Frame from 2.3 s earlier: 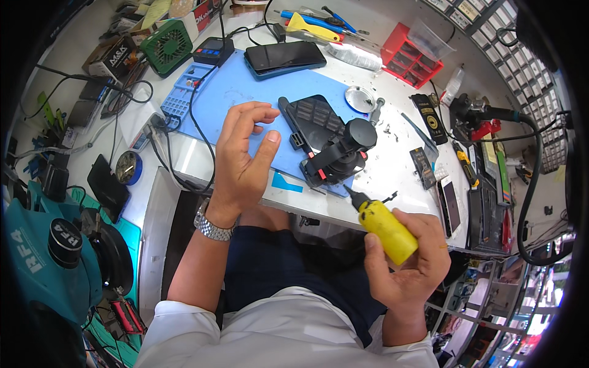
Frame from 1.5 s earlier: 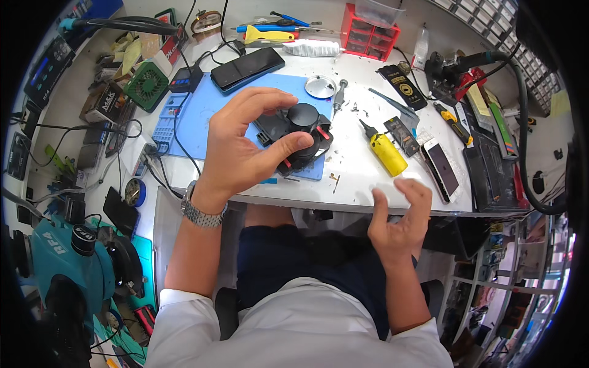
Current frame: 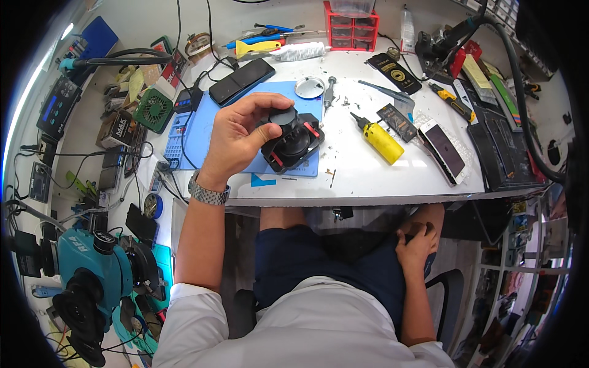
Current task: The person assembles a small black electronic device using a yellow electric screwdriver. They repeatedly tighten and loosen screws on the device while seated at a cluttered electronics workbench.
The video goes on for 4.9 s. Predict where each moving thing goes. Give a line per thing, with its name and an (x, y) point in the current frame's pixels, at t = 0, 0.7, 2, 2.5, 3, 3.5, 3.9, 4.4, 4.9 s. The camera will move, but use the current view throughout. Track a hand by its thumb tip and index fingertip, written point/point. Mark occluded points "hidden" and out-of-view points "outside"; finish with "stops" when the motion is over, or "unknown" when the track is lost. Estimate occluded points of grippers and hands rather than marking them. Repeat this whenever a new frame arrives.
left hand: (284, 131)/(285, 104) (290, 139)/(282, 104) (284, 137)/(288, 108) (284, 135)/(287, 103) (284, 134)/(284, 91) (233, 136)/(227, 117) (230, 140)/(227, 120) (231, 142)/(228, 120) (221, 144)/(221, 123)

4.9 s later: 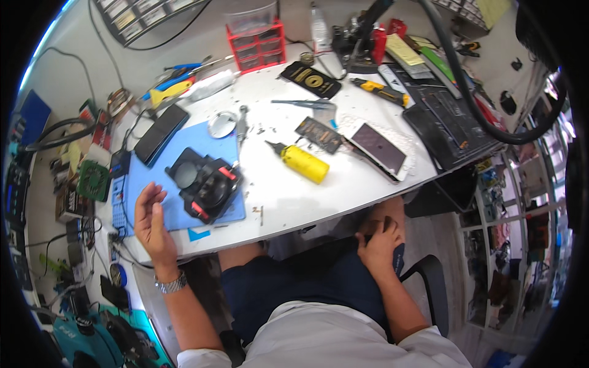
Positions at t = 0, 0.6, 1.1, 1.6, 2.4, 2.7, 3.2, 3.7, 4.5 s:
yellow squeeze bottle with black nozzle: (303, 163) (303, 163) (303, 163) (303, 163) (303, 163) (303, 163) (303, 163) (304, 157) (272, 238)
right hand: (359, 236)/(380, 223) (364, 234)/(382, 221) (364, 235)/(382, 220) (363, 235)/(382, 220) (364, 235)/(381, 221) (364, 234)/(381, 221) (330, 243)/(337, 232) (305, 172)/(318, 142) (281, 247)/(279, 220)

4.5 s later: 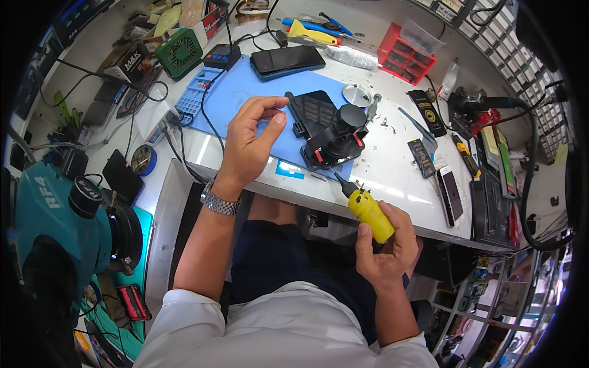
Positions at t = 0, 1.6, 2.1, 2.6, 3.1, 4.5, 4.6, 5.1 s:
yellow squeeze bottle with black nozzle: (370, 214) (358, 216) (359, 216) (410, 180) stops
left hand: (281, 118)/(285, 102) (280, 118)/(285, 102) (280, 118)/(285, 102) (278, 118)/(283, 102) (236, 127)/(233, 109) (260, 190)/(260, 181) (263, 200)/(260, 193) (356, 154)/(351, 125)
right hand: (362, 226)/(382, 202) (350, 228)/(366, 201) (351, 228)/(365, 200) (400, 192)/(421, 178) (359, 251)/(369, 245) (375, 268)/(396, 262) stops

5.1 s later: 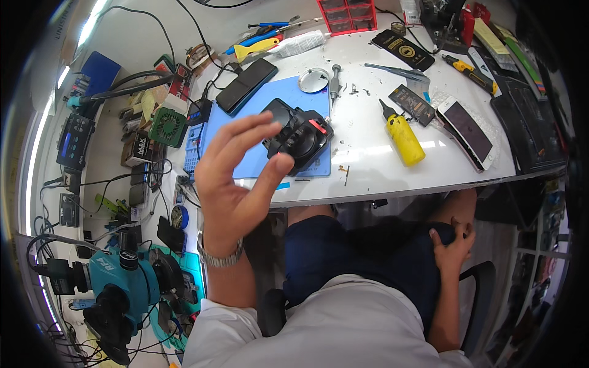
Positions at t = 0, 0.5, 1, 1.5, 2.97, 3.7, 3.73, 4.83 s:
black suction clamp fixture with phone: (296, 135) (295, 138) (294, 141) (290, 137) (288, 134) (290, 138) (290, 138) (283, 137)
left hand: (294, 155)/(278, 130) (294, 131)/(279, 100) (291, 134)/(284, 99) (275, 161)/(248, 121) (305, 172)/(284, 153) stops
right hand: (434, 236)/(456, 220) (435, 235)/(456, 219) (435, 235)/(457, 219) (431, 248)/(448, 224) (303, 132)/(284, 108) (303, 137)/(290, 108) (304, 137)/(289, 109) (289, 137)/(303, 99)

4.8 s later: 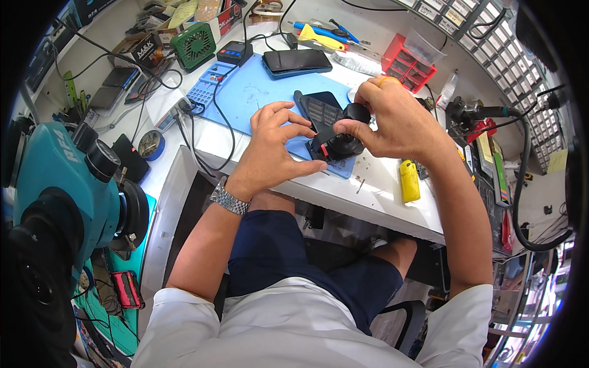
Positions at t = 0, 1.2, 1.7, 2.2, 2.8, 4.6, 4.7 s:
yellow squeeze bottle with black nozzle: (410, 180) (410, 180) (407, 181) (418, 185) (397, 186) (406, 180) (405, 180)
black suction clamp fixture with phone: (329, 127) (331, 128) (338, 123) stops
right hand: (340, 130)/(366, 109) (359, 128)/(381, 99) (393, 187)/(415, 173) (406, 188)/(424, 175) (386, 190)/(404, 173) (396, 187)/(408, 166) (397, 186)/(407, 166)

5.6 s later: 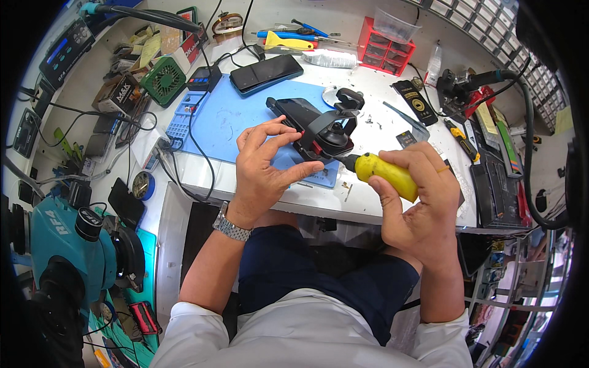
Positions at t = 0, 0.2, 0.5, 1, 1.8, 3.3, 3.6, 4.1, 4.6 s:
yellow squeeze bottle with black nozzle: (385, 175) (382, 174) (385, 175) (416, 167) (392, 171) (393, 173) stops
left hand: (318, 170)/(298, 138) (318, 170)/(297, 138) (317, 171)/(297, 138) (314, 169)/(294, 138) (297, 154)/(277, 129) (295, 155)/(277, 129) (298, 156)/(277, 130) (303, 167)/(285, 139) (318, 174)/(294, 146)
right hand: (380, 180)/(385, 160) (378, 179)/(383, 159) (380, 179)/(385, 158) (409, 168)/(421, 153) (384, 179)/(401, 166) stops

